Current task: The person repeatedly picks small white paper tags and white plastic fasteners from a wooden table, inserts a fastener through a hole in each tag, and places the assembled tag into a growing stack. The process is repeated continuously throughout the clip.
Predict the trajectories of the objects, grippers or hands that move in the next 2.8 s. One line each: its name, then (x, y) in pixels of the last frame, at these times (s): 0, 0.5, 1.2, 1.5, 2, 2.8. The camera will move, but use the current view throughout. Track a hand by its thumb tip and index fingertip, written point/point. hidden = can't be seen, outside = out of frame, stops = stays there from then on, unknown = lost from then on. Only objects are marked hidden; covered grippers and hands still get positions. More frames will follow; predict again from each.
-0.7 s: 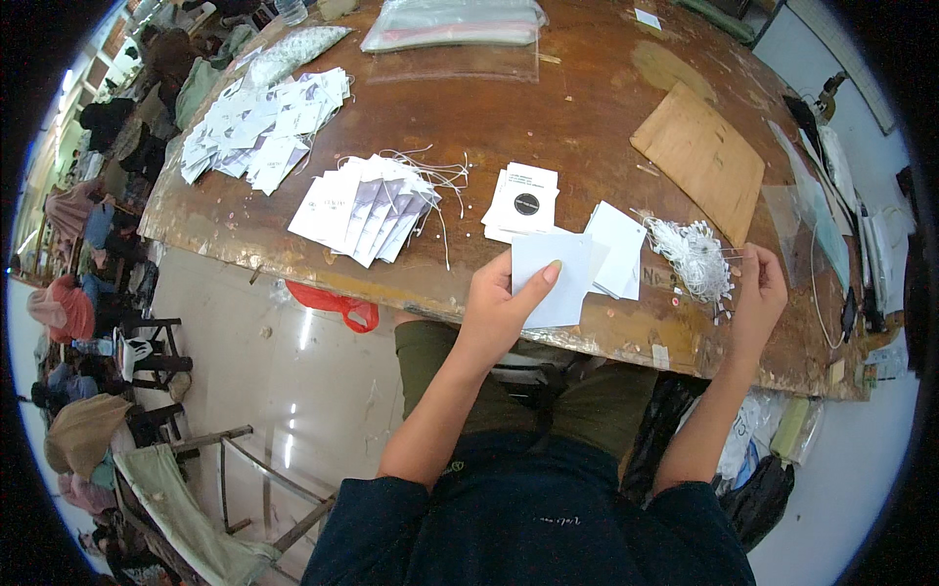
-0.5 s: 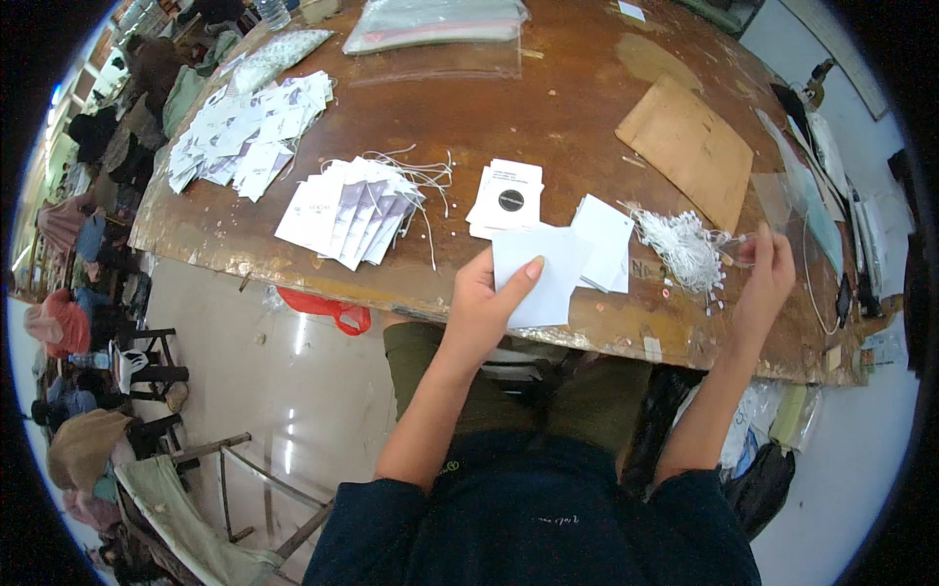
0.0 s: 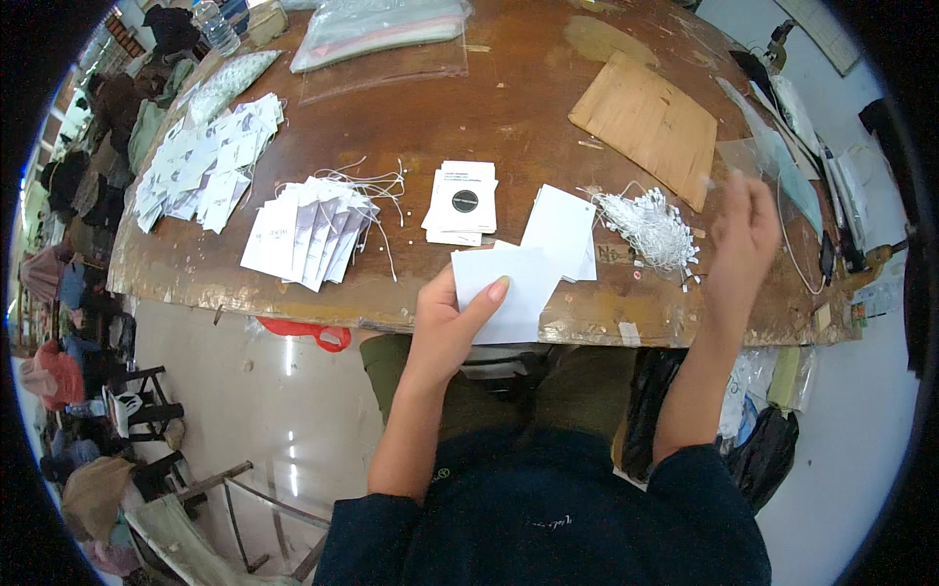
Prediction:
small bunch of white paper tags: (506, 293) (560, 340) (578, 316) (595, 320) (520, 280) (491, 263)
white string tag fastener: (720, 185) (561, 272) (655, 262) (661, 263) (567, 248) hidden
left hand: (503, 283)/(503, 259) (552, 333)/(562, 311) (575, 323)/(576, 303) (589, 322)/(591, 304) (521, 272)/(520, 249) (494, 287)/(502, 259)
right hand: (713, 177)/(705, 181) (565, 270)/(580, 275) (728, 208)/(714, 237) (812, 193)/(790, 220) (595, 237)/(591, 236) (524, 248)/(523, 251)

